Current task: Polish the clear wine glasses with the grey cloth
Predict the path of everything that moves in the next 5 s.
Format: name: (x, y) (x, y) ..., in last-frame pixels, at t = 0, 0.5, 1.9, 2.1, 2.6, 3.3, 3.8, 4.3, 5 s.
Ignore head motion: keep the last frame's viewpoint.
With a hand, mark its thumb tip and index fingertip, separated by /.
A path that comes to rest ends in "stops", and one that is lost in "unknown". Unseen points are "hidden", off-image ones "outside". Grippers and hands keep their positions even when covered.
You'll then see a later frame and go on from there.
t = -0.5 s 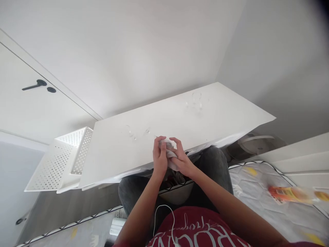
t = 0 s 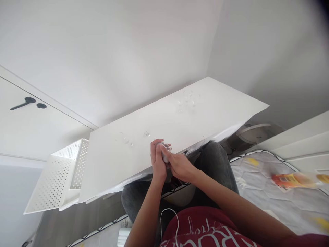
grey cloth: (165, 153) (161, 146) (167, 142) (173, 132) (169, 134) (178, 141) (178, 148) (182, 150) (172, 143)
clear wine glass: (157, 144) (155, 140) (154, 146) (164, 137) (166, 140) (160, 144) (160, 146) (164, 146) (162, 142)
left hand: (157, 145)/(161, 143) (152, 140)/(155, 142) (164, 148)/(164, 149) (161, 150)/(163, 154) (168, 146)/(168, 145) (162, 146)/(162, 146) (161, 148)/(161, 149) (171, 151)/(167, 148) (167, 145)/(169, 154)
right hand: (168, 165)/(160, 146) (165, 154)/(161, 133) (166, 138)/(166, 132) (174, 130)/(174, 125) (171, 137)/(168, 126) (176, 131)/(177, 137) (178, 141)/(180, 138) (175, 135)/(175, 141) (175, 130)/(172, 134)

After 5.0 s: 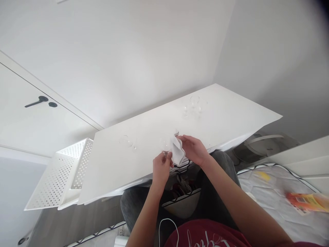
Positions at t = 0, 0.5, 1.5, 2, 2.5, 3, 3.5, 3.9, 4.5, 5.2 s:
grey cloth: (177, 150) (171, 147) (173, 148) (163, 155) (166, 146) (158, 149) (164, 160) (158, 165) (157, 162) (167, 156)
clear wine glass: (167, 148) (172, 151) (171, 153) (166, 155) (167, 154) (161, 156) (162, 154) (157, 157) (150, 156) (148, 162)
left hand: (172, 151)/(173, 160) (178, 157)/(177, 165) (176, 163)/(171, 172) (169, 165)/(171, 170) (172, 158)/(172, 170) (165, 157)/(165, 152) (150, 148)/(154, 146) (157, 148)/(160, 148) (150, 145)/(149, 147) (150, 155)/(149, 153)
right hand: (181, 136)/(177, 140) (181, 143)/(171, 138) (168, 142)/(165, 144) (162, 152)/(159, 151) (168, 139)/(160, 145) (155, 154)/(154, 149) (165, 156)/(161, 157) (153, 169)/(152, 164) (159, 166)/(157, 164) (171, 143)/(160, 147)

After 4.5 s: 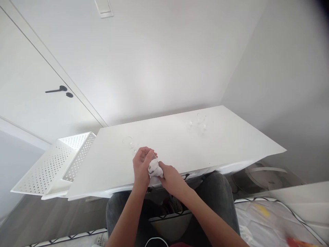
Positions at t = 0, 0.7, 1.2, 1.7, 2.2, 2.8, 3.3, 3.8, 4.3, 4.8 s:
grey cloth: (155, 169) (167, 166) (169, 169) (159, 181) (159, 188) (168, 174) (166, 178) (186, 182) (184, 172) (190, 149)
clear wine glass: (151, 162) (149, 168) (151, 164) (152, 162) (147, 162) (157, 166) (159, 164) (165, 157) (185, 150) (195, 133)
left hand: (153, 151)/(152, 153) (152, 161)/(152, 158) (144, 154)/(145, 155) (144, 151)/(146, 149) (143, 152)/(146, 152) (154, 157)/(154, 159) (165, 156)/(162, 156) (171, 152)/(168, 151) (158, 149)/(156, 148) (125, 157)/(128, 159)
right hand: (157, 175)/(155, 172) (174, 154)/(161, 156) (164, 169)/(163, 168) (162, 173)/(164, 170) (164, 166)/(161, 170) (171, 165)/(168, 166) (177, 184)/(163, 166) (175, 185)/(163, 168) (188, 172)/(180, 160) (196, 152)/(190, 142)

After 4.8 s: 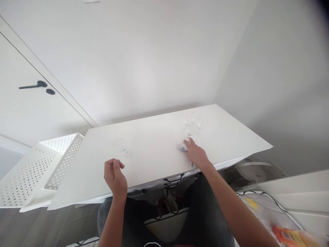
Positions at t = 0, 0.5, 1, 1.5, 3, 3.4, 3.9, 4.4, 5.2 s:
grey cloth: (185, 148) (185, 145) (186, 145) (187, 145) (149, 161) (149, 159) (151, 156) (151, 155) (149, 161)
clear wine glass: (122, 146) (122, 146) (122, 146) (121, 146) (143, 151) (138, 154) (140, 152) (139, 152) (139, 157)
left hand: (116, 161)/(120, 163) (111, 168)/(108, 167) (113, 158)/(117, 152) (117, 154)/(123, 147) (145, 160)/(147, 148) (144, 159)/(143, 150) (144, 158)/(144, 148) (143, 158)/(144, 148) (141, 155)/(141, 151)
right hand: (190, 151)/(185, 141) (189, 147)/(186, 138) (189, 146)/(186, 137) (188, 149)/(190, 138) (148, 166)/(154, 145) (148, 165)/(147, 148) (153, 155)/(153, 143) (153, 154)/(151, 143) (152, 169)/(141, 155)

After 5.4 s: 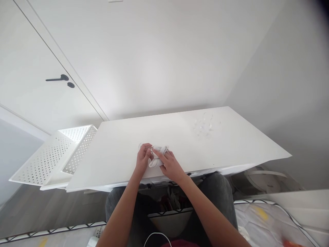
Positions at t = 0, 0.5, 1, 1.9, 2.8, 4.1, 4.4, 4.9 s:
grey cloth: (158, 156) (162, 155) (161, 155) (179, 144) (164, 145) (164, 149) (175, 145) (161, 151)
clear wine glass: (149, 151) (151, 151) (151, 151) (166, 144) (150, 144) (138, 143) (152, 148) (156, 150)
left hand: (151, 150)/(152, 147) (154, 153)/(153, 148) (155, 153)/(154, 149) (149, 149)/(151, 143) (154, 154)/(152, 149) (143, 145)/(143, 145) (153, 151)/(154, 148) (157, 155)/(158, 161)
right hand: (162, 163)/(153, 148) (162, 161)/(158, 145) (161, 162)/(157, 145) (176, 143)/(177, 143) (162, 141)/(161, 144) (177, 146)/(175, 148) (183, 139)/(181, 138) (163, 148)/(163, 142)

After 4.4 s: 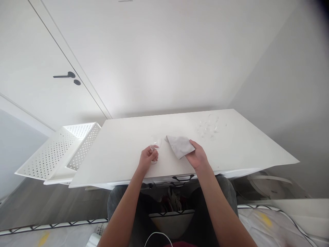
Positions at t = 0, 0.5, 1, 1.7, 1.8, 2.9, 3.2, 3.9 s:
grey cloth: (180, 145) (166, 151) (160, 151) (157, 157) (161, 157) (154, 149) (158, 154) (154, 161)
clear wine glass: (156, 148) (160, 150) (159, 151) (159, 154) (159, 155) (154, 153) (157, 149) (156, 147)
left hand: (157, 150)/(158, 148) (161, 155)/(162, 161) (158, 155)/(155, 165) (158, 162)/(155, 163) (160, 163)/(159, 163) (158, 154)/(153, 144) (159, 160)/(158, 146) (156, 140)/(159, 143)
right hand: (188, 140)/(186, 139) (168, 148)/(168, 141) (165, 151)/(160, 141) (155, 156)/(154, 157) (158, 163)/(157, 161) (151, 150)/(152, 144) (157, 157)/(154, 153) (153, 157)/(152, 158)

